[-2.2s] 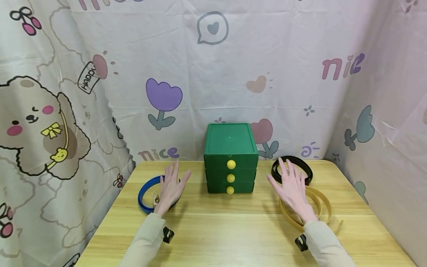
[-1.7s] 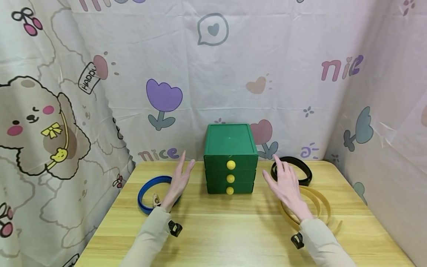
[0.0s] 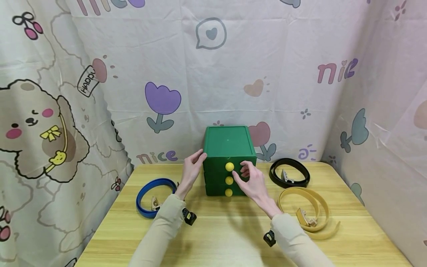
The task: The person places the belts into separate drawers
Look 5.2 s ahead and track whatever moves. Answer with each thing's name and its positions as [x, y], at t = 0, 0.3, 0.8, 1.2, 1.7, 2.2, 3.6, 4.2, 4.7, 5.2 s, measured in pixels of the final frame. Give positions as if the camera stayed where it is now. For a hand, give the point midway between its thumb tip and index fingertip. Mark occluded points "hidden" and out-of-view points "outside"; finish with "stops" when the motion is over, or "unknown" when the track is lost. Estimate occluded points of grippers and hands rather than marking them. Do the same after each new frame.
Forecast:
right hand: [232, 170] [229, 170] [225, 169] [224, 169] [224, 169] [224, 169] [224, 174] [224, 176] [224, 178] [225, 180]

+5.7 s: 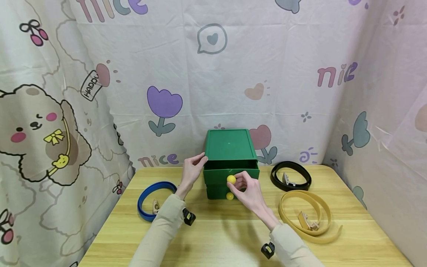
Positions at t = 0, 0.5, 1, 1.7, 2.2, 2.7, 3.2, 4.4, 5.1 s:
green top drawer with yellow knob: [232, 174] [232, 175] [231, 176] [232, 177] [232, 178] [232, 179] [232, 179] [232, 182] [232, 183]
right hand: [226, 184] [227, 186] [228, 189] [228, 193] [228, 195] [228, 197] [229, 200] [229, 203] [230, 206]

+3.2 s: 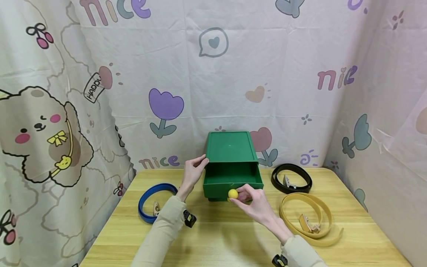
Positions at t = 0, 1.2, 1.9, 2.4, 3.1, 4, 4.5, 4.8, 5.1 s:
right hand: [230, 201] [231, 205] [231, 208] [230, 210] [230, 213] [230, 212] [233, 212] [246, 218] [259, 220]

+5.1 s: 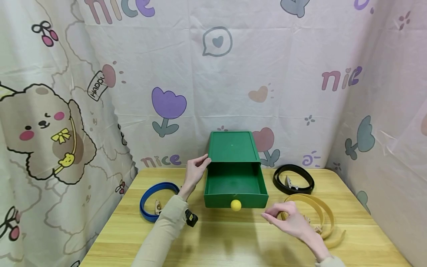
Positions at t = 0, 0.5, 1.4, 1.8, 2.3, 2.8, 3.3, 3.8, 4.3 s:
right hand: [261, 220] [292, 216] [316, 230] [319, 233] [320, 239] [321, 240] [320, 240] [318, 241] [312, 237]

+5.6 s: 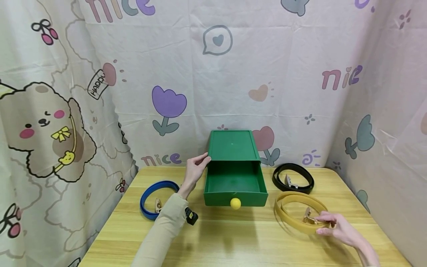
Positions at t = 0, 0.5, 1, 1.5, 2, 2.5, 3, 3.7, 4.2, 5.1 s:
coiled yellow belt: [303, 213] [306, 207] [307, 199] [304, 185] [297, 169] [288, 162] [278, 161] [259, 169] [249, 175] [241, 181]
right hand: [315, 229] [318, 223] [320, 216] [318, 203] [311, 185] [300, 177] [291, 175] [272, 182] [261, 185] [248, 188]

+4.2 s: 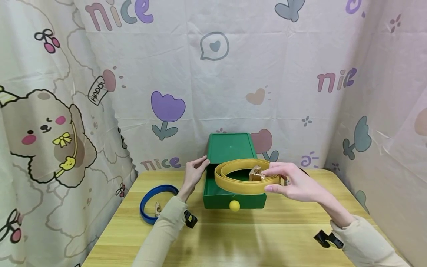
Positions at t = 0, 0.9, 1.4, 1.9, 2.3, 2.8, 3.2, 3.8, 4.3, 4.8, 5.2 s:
coiled yellow belt: [247, 177] [239, 182] [235, 180] stops
right hand: [259, 186] [246, 189] [241, 186] [239, 185] [237, 184] [237, 188] [237, 192] stops

